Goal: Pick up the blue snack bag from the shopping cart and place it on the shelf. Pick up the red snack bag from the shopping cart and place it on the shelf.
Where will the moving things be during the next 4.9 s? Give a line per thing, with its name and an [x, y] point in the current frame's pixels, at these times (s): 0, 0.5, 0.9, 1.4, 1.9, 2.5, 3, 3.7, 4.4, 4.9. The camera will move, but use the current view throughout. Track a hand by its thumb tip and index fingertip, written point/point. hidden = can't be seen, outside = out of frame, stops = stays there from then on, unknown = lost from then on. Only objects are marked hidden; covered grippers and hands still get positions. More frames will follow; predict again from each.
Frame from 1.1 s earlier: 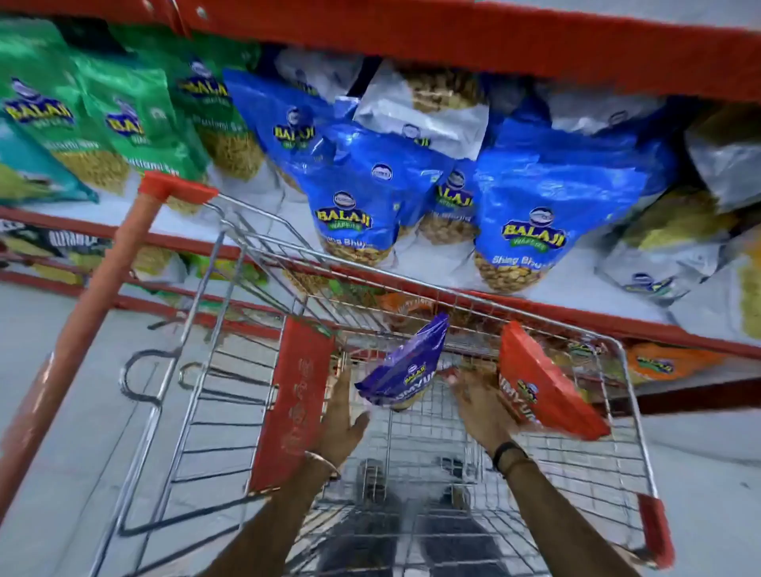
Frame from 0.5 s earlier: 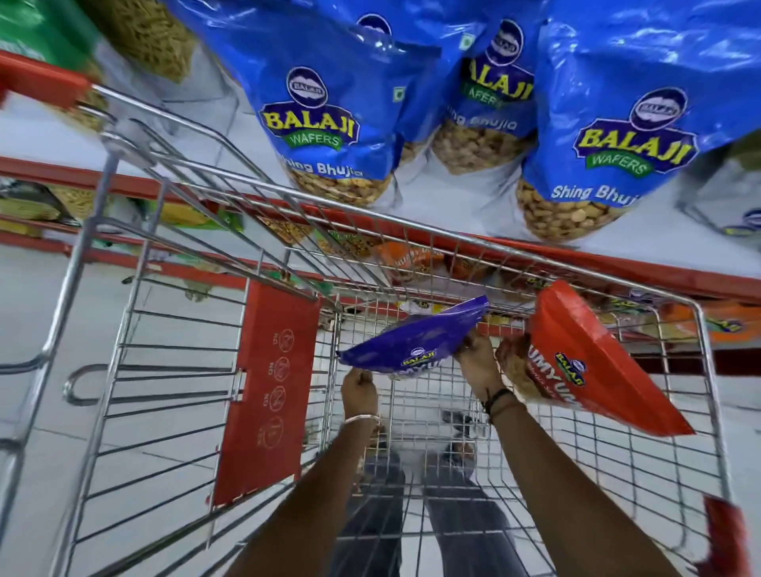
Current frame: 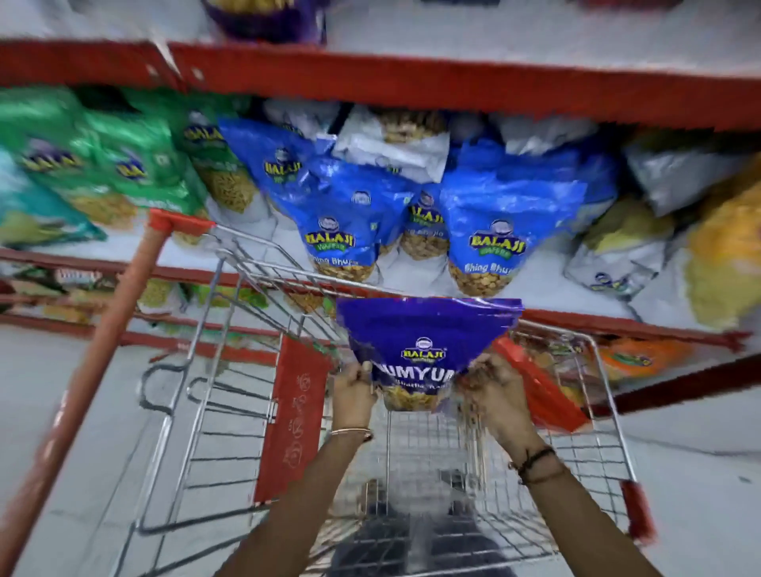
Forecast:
blue-purple Numyums snack bag: [423, 352] [531, 56] outside outside outside outside stops
red Numyums snack bag: [541, 387] [541, 387] [541, 387] [541, 387] [541, 387] [541, 387] [541, 387] [517, 386] [747, 177] outside
left hand: [378, 369]/[376, 371] [376, 108]/[404, 116] outside outside outside [474, 140]/[482, 102] [477, 377]/[474, 351] [473, 367]/[493, 373] [622, 181]/[629, 151] outside
right hand: [465, 371]/[465, 363] [624, 110]/[638, 110] outside outside outside [637, 106]/[581, 106] [550, 431]/[583, 410] [551, 420]/[552, 422] outside outside

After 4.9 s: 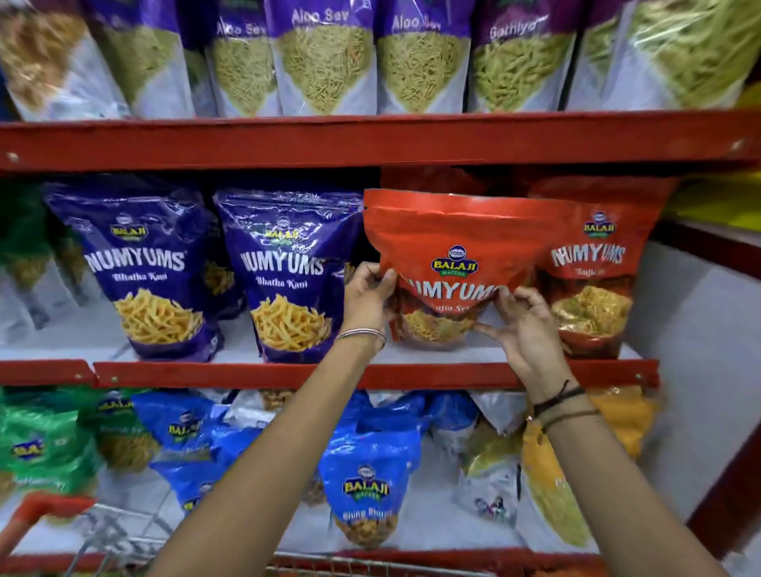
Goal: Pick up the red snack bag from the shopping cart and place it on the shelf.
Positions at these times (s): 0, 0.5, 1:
red Numyums snack bag: [454, 268] [438, 251] [437, 261]
left hand: [396, 275]/[394, 277] [394, 263]/[395, 264] [375, 282]/[395, 288]
right hand: [499, 292]/[514, 297] [497, 256]/[476, 264] [517, 273]/[472, 291]

